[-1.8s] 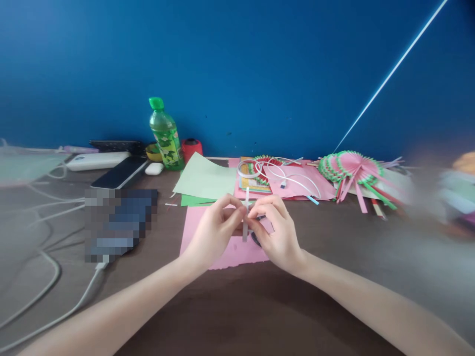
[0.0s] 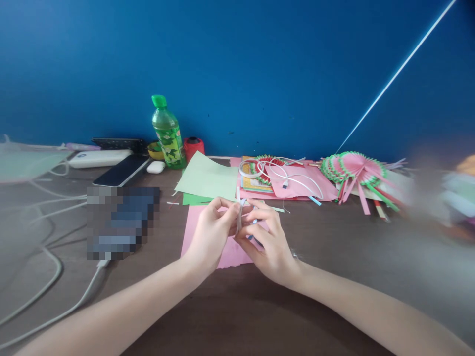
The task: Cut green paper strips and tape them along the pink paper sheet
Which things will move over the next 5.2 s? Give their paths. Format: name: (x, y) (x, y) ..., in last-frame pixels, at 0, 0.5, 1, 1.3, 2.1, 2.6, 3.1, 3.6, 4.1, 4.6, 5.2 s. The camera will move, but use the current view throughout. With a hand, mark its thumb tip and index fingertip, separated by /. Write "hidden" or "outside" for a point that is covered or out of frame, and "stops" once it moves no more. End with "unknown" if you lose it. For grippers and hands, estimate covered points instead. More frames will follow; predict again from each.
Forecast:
thin roll of white tape: (242, 216) (245, 216) (239, 212) (234, 211) (222, 202) (221, 201) (220, 190) (224, 192) (220, 192) (226, 203) (226, 209)
left hand: (243, 202)/(235, 213) (237, 204)/(233, 210) (229, 198)/(228, 198) (227, 195)/(224, 197) (213, 185)/(218, 183) (210, 183)/(213, 182) (231, 201)/(219, 179) (234, 201)/(220, 178) (229, 196)/(215, 177) (234, 211)/(245, 201) (233, 223)/(251, 200)
right hand: (240, 234)/(239, 238) (237, 241)/(237, 243) (237, 241)/(237, 244) (237, 241)/(236, 246) (233, 249)/(233, 255) (236, 252)/(235, 259) (243, 244)/(247, 224) (241, 235)/(232, 240) (245, 239)/(230, 246) (248, 224)/(242, 225) (260, 204)/(257, 206)

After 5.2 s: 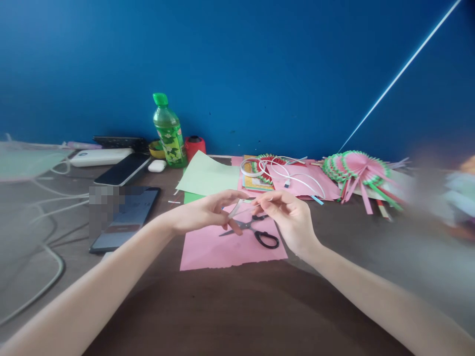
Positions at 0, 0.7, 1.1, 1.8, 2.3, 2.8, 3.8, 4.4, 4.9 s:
thin roll of white tape: (229, 208) (211, 185) (192, 183) (191, 190) stops
black-handled scissors: (249, 226) (249, 226) (249, 226) (250, 225) (278, 222) (289, 220) stops
light green paper strip: (251, 202) (251, 202) (251, 202) (251, 202) (251, 202) (250, 204) (246, 206) (246, 210) (247, 212)
short piece of white tape: (249, 206) (264, 189) (258, 178) (239, 198) (257, 190) (256, 187) (242, 208) stops
left hand: (236, 222)/(254, 199) (215, 200)/(227, 180) (197, 192)/(206, 178) (216, 207)/(228, 197) (219, 208)/(229, 203) (219, 209)/(231, 210) (238, 214)/(237, 220) (229, 209)/(225, 216) (238, 205)/(237, 213)
right hand: (263, 202)/(260, 205) (284, 181)/(282, 184) (269, 194)/(264, 176) (251, 230)/(245, 191) (283, 222)/(262, 188) (264, 204)/(257, 183) (254, 200)/(251, 203) (255, 199)/(259, 205) (254, 196)/(257, 204)

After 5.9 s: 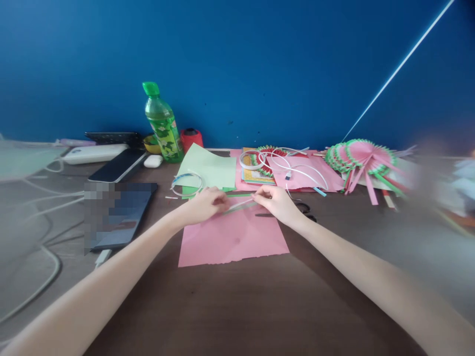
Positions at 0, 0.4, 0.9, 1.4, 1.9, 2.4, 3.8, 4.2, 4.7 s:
left hand: (228, 205)/(227, 210) (226, 208)/(226, 211) (227, 210)/(225, 212) (228, 211)/(223, 209) (227, 211)/(225, 208) (227, 211)/(229, 206) (225, 209)/(242, 211) (228, 209)/(242, 201) (227, 209)/(242, 211)
right hand: (252, 195)/(258, 203) (253, 200)/(255, 206) (253, 201)/(257, 206) (252, 201)/(255, 206) (253, 203)/(256, 208) (253, 203)/(257, 207) (256, 200)/(259, 198) (246, 203)/(254, 202) (260, 199)/(258, 197)

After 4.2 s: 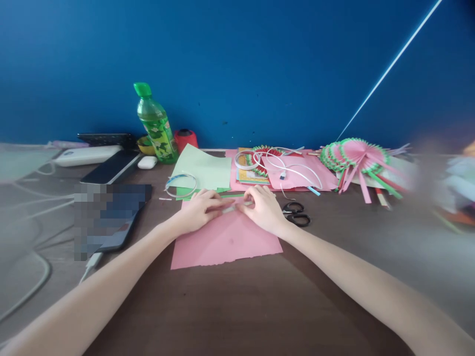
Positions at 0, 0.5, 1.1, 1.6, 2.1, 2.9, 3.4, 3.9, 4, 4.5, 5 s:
black-handled scissors: (284, 215) (284, 215) (284, 215) (284, 215) (284, 215) (284, 215) (280, 212) (289, 207) (289, 208) (293, 182) (253, 200)
light green paper sheet: (202, 169) (202, 169) (202, 169) (202, 169) (201, 166) (194, 158) (189, 151) (184, 151) (182, 148) (188, 154) (195, 138)
left hand: (221, 211)/(234, 202) (219, 210)/(234, 212) (200, 198)/(209, 202) (197, 191)/(200, 185) (209, 189)/(214, 178) unknown
right hand: (239, 204)/(247, 203) (253, 200)/(251, 197) (240, 215)/(230, 215) (241, 215)/(230, 212) (253, 203)/(245, 207) (256, 199)/(250, 204) (303, 215)/(282, 206) (312, 209)/(294, 202) (311, 209)/(294, 202) (314, 196)/(291, 188) (253, 217)/(253, 214)

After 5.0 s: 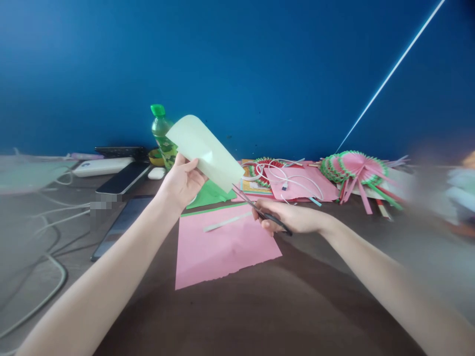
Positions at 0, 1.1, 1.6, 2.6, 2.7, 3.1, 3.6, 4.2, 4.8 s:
black-handled scissors: (258, 210) (251, 206) (249, 206) (249, 205) (249, 205) (249, 204) (250, 205) (257, 202) (250, 201)
light green paper sheet: (206, 153) (215, 157) (215, 157) (215, 158) (216, 158) (216, 158) (217, 157) (210, 166) (204, 160)
left hand: (198, 160)/(192, 136) (207, 163)/(202, 138) (208, 163)/(203, 137) (207, 162)/(199, 135) (207, 162)/(199, 135) (206, 163)/(199, 135) (207, 162)/(201, 138) (216, 170)/(213, 165) (212, 163)/(205, 159)
right hand: (259, 226)/(259, 223) (249, 226)/(253, 220) (248, 227)/(252, 221) (249, 226)/(255, 220) (249, 226)/(255, 220) (249, 224)/(256, 220) (250, 225)/(257, 220) (255, 219)/(261, 217) (246, 216)/(247, 215)

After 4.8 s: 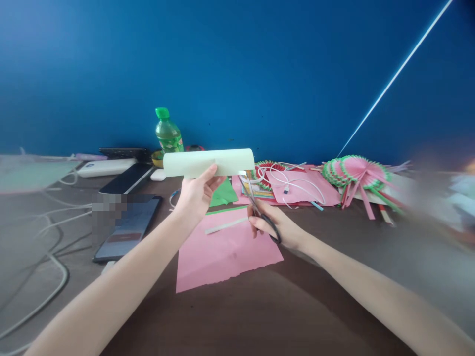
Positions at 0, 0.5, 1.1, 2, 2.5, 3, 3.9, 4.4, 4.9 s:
black-handled scissors: (254, 205) (256, 206) (259, 203) (260, 202) (259, 200) (254, 205) (274, 194) (261, 202) (261, 202)
light green paper sheet: (209, 163) (218, 166) (230, 178) (231, 179) (230, 177) (222, 171) (218, 174) (228, 182) (209, 175)
left hand: (216, 166)/(210, 162) (224, 169)/(220, 164) (238, 179)/(235, 176) (239, 182)/(236, 176) (239, 181)/(237, 177) (227, 173)/(224, 167) (224, 176)/(220, 169) (233, 184)/(231, 177) (215, 178)/(212, 175)
right hand: (249, 220)/(250, 218) (247, 220)/(248, 218) (247, 217)/(250, 218) (248, 214)/(250, 216) (248, 212)/(253, 216) (246, 220)/(250, 217) (286, 202)/(279, 186) (260, 195)/(260, 197) (263, 202)/(263, 206)

